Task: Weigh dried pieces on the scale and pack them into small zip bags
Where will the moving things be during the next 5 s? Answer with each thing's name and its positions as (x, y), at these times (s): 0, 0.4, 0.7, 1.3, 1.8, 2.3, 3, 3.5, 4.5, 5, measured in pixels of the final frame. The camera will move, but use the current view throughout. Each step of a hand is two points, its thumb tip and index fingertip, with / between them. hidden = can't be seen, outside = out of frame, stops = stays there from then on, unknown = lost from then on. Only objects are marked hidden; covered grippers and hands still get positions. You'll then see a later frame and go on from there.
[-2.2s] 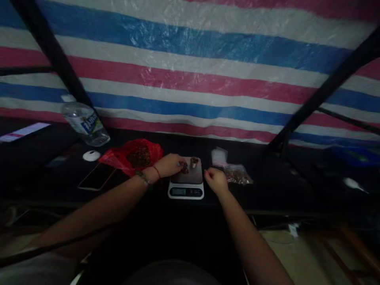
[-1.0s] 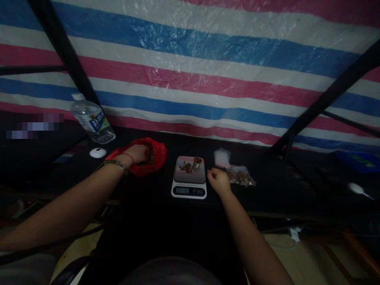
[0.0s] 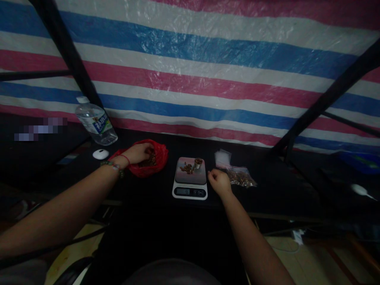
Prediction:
left hand: (149, 156)/(155, 151) (150, 163)/(151, 161) (153, 163)/(154, 158) (151, 160)/(153, 160) (150, 159)/(152, 159) (150, 159)/(156, 158) (156, 164)/(158, 163) (153, 162)/(155, 162) (183, 170)/(182, 173) (187, 173)/(190, 173)

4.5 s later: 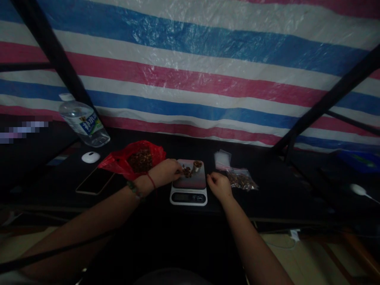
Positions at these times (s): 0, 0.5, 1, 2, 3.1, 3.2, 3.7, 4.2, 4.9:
small clear zip bag: hidden hidden hidden hidden (215, 149) (211, 141) (209, 144) (204, 141) (205, 140)
left hand: (181, 174)/(181, 176) (186, 177)/(189, 177) (155, 163)/(160, 161) (183, 179)/(186, 178) (143, 166)/(146, 163) (146, 167)/(148, 162) (165, 157)/(167, 156) (167, 151)/(171, 149) (185, 167)/(190, 165)
right hand: (209, 175)/(212, 183) (209, 175)/(211, 183) (209, 176)/(211, 183) (208, 176)/(211, 183) (222, 150)/(219, 148) (219, 143)/(217, 142) (213, 148)/(212, 149) stops

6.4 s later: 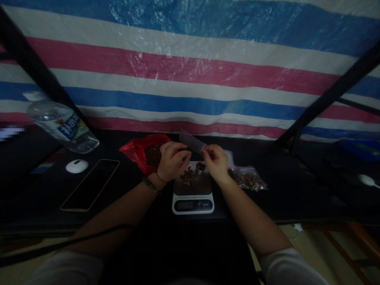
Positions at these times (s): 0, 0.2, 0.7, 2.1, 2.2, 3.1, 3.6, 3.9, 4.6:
small clear plastic cup: (200, 169) (200, 169) (200, 169) (200, 169) (200, 169) (200, 169) (200, 169) (202, 167) (198, 158)
small clear zip bag: (192, 142) (188, 145) (202, 149) (187, 149) (192, 146) (191, 154) (185, 156) (184, 156) (186, 160)
left hand: (189, 156)/(190, 153) (195, 162)/(194, 155) (191, 162)/(196, 156) (196, 165)/(194, 165) (191, 161)/(191, 160) (185, 165)/(189, 139) (189, 165)/(189, 148) (191, 168)/(187, 147) (194, 170)/(191, 155)
right hand: (204, 151)/(203, 153) (197, 157)/(197, 159) (195, 160)/(194, 161) (199, 157)/(192, 152) (199, 156)/(196, 147) (192, 162)/(192, 152) (199, 165)/(199, 146) (201, 175)/(197, 165) (195, 165)/(198, 152)

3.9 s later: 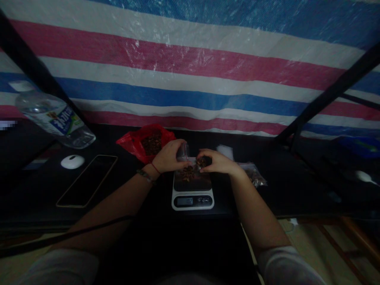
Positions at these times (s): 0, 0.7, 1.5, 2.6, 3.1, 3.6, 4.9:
small clear plastic cup: (202, 163) (198, 154) (193, 151) hidden (205, 151) stops
small clear zip bag: (183, 152) (186, 156) (186, 153) (172, 143) (174, 144) (178, 148) (179, 156)
left hand: (191, 164)/(187, 143) (194, 167)/(191, 151) (194, 162)/(189, 150) (180, 145)/(175, 138) (182, 147)/(178, 140) (186, 153)/(183, 145) (185, 163)/(185, 154)
right hand: (201, 172)/(197, 161) (195, 162)/(198, 148) (196, 158)/(197, 139) (190, 165)/(184, 156) (184, 173)/(179, 173) (191, 179)/(184, 169) (192, 176)/(184, 168)

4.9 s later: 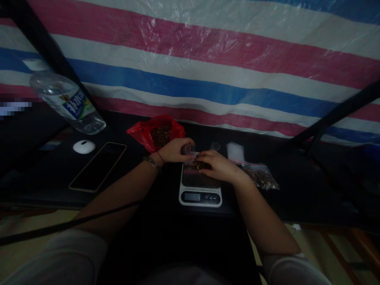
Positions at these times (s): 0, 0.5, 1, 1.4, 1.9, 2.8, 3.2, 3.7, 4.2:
bunch of brown dried pieces: (199, 165) (199, 165) (200, 165) (201, 163) (199, 156) hidden hidden hidden hidden
left hand: (194, 158)/(195, 149) (194, 165)/(196, 151) (195, 168)/(197, 154) (197, 167)/(198, 155) (198, 162)/(199, 151) (196, 156)/(197, 144) (194, 153)/(194, 142) (195, 154)/(195, 143) (196, 158)/(197, 146)
right hand: (201, 171)/(193, 163) (202, 168)/(196, 166) (203, 166)/(197, 166) (203, 165)/(198, 164) (198, 156)/(193, 154) (205, 153)/(199, 147) (209, 169)/(202, 162) (200, 163)/(195, 162) (202, 160)/(199, 160)

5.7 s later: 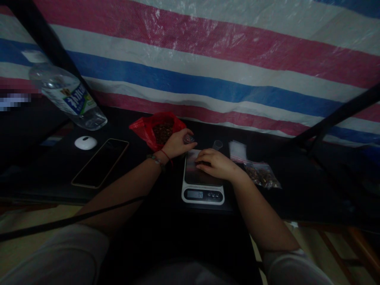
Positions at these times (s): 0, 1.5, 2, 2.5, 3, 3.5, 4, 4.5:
small clear zip bag: (189, 139) (193, 146) (188, 141) (202, 145) (203, 145) (202, 144) (200, 135) (200, 142)
bunch of brown dried pieces: hidden hidden hidden (201, 151) (203, 149) (203, 148) (200, 139) (200, 148)
left hand: (196, 144)/(194, 135) (199, 154)/(202, 144) (196, 148)/(198, 133) (198, 148)/(202, 133) (203, 155)/(205, 146) (204, 151)/(202, 149) (198, 139)/(196, 137) (200, 147)/(200, 142)
right hand: (198, 167)/(195, 165) (193, 148)/(189, 142) (194, 140)/(186, 141) (215, 139)/(210, 141) (207, 139)/(206, 138) (206, 139)/(203, 139) (201, 143)/(200, 139) (204, 142)/(202, 138)

